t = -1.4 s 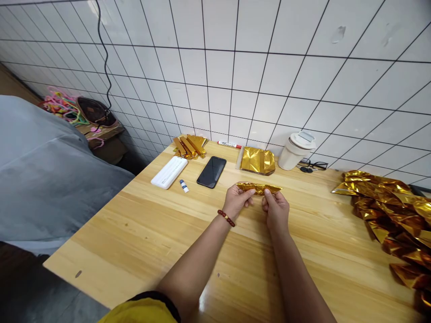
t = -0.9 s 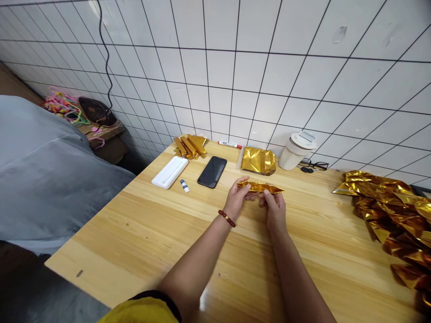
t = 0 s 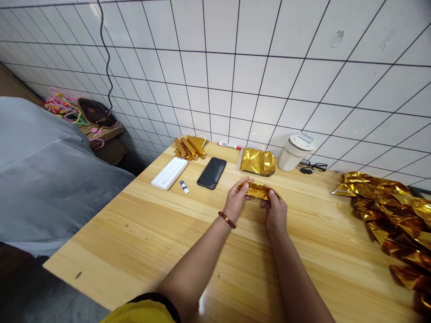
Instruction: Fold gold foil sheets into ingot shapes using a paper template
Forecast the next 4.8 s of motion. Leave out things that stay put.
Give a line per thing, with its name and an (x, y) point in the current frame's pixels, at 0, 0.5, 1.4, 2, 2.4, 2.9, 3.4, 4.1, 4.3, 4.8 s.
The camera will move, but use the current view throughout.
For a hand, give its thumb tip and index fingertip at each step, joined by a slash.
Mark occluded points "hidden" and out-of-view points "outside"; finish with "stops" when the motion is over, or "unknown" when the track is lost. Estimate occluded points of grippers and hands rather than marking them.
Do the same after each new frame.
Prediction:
gold foil sheet with paper backing: (259, 191) (261, 191) (260, 193) (259, 193) (264, 192) (261, 185) (263, 186) (254, 192) (252, 189) (250, 188)
left hand: (250, 184)/(250, 177) (255, 187)/(254, 181) (251, 184)/(257, 183) (248, 182)/(254, 182) (267, 204)/(259, 182) (254, 186)/(252, 193) (258, 190)/(254, 194) (253, 191)/(249, 181) (253, 190)/(251, 183) (250, 184)/(248, 185)
right hand: (270, 189)/(264, 186) (272, 189)/(268, 184) (271, 189)/(262, 185) (273, 189)/(263, 185) (281, 188)/(269, 188) (277, 188)/(267, 198) (276, 188)/(267, 196) (260, 195)/(259, 188) (264, 194)/(261, 188) (259, 194)/(259, 191)

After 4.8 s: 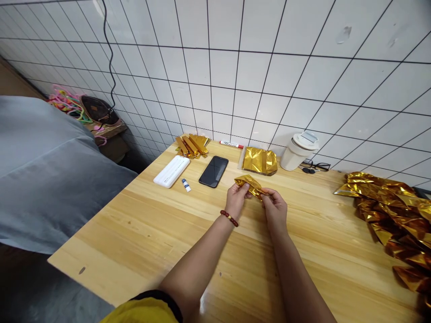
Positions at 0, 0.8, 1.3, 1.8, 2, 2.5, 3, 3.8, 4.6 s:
gold foil sheet with paper backing: (252, 187) (259, 189) (253, 193) (257, 197) (255, 196) (266, 192) (261, 193) (264, 298) (257, 262)
left hand: (252, 183)/(250, 184) (262, 191)/(257, 185) (256, 187)/(251, 187) (258, 191)/(250, 180) (256, 189)/(250, 180) (252, 185)/(246, 177) (258, 192)/(259, 181) (229, 271)/(230, 253) (239, 272)/(247, 255)
right hand: (261, 193)/(261, 190) (282, 189)/(273, 187) (264, 194)/(266, 189) (263, 195)/(267, 183) (268, 190)/(260, 184) (276, 192)/(273, 184) (269, 194)/(270, 184) outside/(302, 319) (275, 281)/(271, 275)

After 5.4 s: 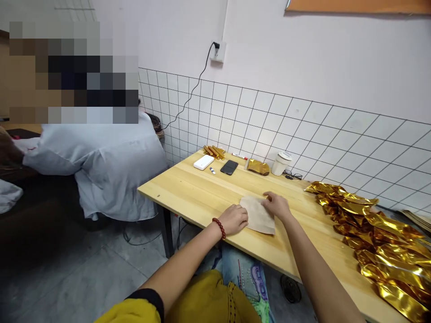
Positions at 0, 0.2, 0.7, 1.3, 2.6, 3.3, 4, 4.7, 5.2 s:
gold foil sheet with paper backing: (258, 214) (258, 214) (251, 235) (261, 232) (260, 227) (252, 232) stops
left hand: (249, 224)/(245, 224) (248, 224)/(246, 224) (243, 256)/(244, 237) (245, 243)/(249, 231) (261, 252)/(258, 228) (244, 252)/(249, 242) (241, 229)/(244, 223) (239, 234)/(244, 233) (244, 234)/(243, 211)
right hand: (263, 202)/(263, 195) (268, 192)/(269, 183) (257, 271)/(255, 232) (275, 236)/(269, 235) (261, 258)/(264, 240) (262, 263)/(259, 237) (266, 238)/(264, 229) (277, 246)/(266, 243) (266, 239)/(270, 218)

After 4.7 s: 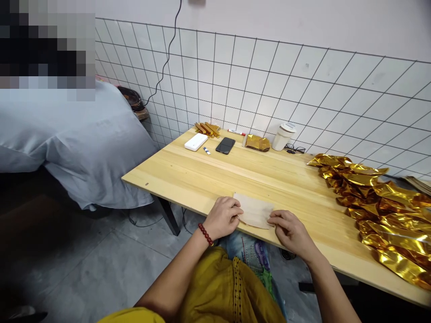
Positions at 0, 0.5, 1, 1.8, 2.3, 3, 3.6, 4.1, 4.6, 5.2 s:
gold foil sheet with paper backing: (255, 211) (254, 212) (255, 216) (263, 174) (261, 163) (259, 163) (253, 164) (251, 164) stops
left hand: (238, 218)/(244, 216) (244, 216)/(241, 193) (242, 215)/(254, 192) (261, 169)/(254, 169) (258, 157)/(252, 158) (254, 157)/(253, 156) (248, 157)/(250, 156) (244, 153)/(252, 155) (248, 152)/(251, 153) (252, 158)/(253, 157)
right hand: (278, 225)/(267, 223) (267, 219)/(270, 197) (262, 219)/(264, 213) (266, 181)/(268, 175) (275, 163)/(272, 158) (265, 163)/(266, 161) (263, 168)/(263, 162) (261, 172)/(253, 164) (263, 166)/(262, 163) (260, 168)/(261, 167)

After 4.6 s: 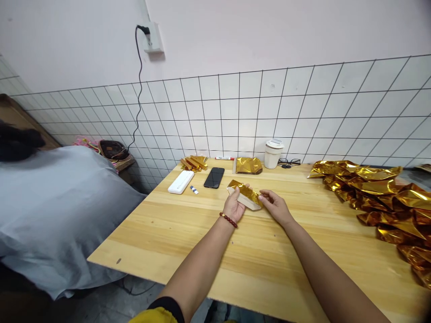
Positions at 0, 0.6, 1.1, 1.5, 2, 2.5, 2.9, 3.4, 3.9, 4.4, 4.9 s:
gold foil sheet with paper backing: (245, 195) (244, 194) (246, 194) (230, 179) (233, 179) (240, 182) (241, 183) (234, 185) (230, 184) (230, 185) (229, 190)
left hand: (239, 185)/(243, 184) (245, 189)/(246, 188) (253, 192)/(250, 189) (237, 187)/(234, 186) (234, 190)/(230, 192) (233, 184)/(229, 186) (232, 182)/(233, 183) (227, 180)/(231, 181) (224, 181)/(228, 181) (226, 180)/(230, 182) (223, 184)/(222, 177)
right hand: (259, 197)/(258, 192) (257, 201)/(257, 198) (254, 200)/(259, 201) (233, 189)/(240, 193) (231, 190)/(237, 192) (232, 189)/(236, 189) (232, 188)/(236, 189) (233, 187)/(237, 188) (246, 182)/(243, 184) (238, 185)/(241, 184) (239, 187)/(240, 185)

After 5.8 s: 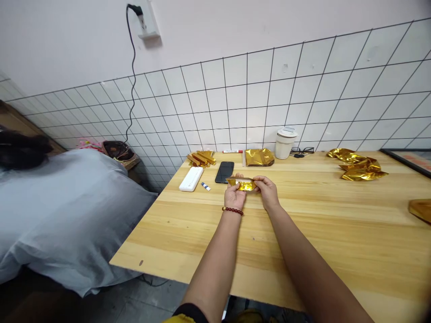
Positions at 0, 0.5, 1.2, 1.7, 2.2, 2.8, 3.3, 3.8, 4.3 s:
left hand: (240, 184)/(233, 173) (243, 185)/(235, 173) (236, 179)/(234, 172) (238, 179)/(237, 172) (236, 182)/(234, 180) (234, 183)/(231, 181) (226, 175)/(231, 180) (241, 179)/(236, 176) (239, 177)/(237, 178)

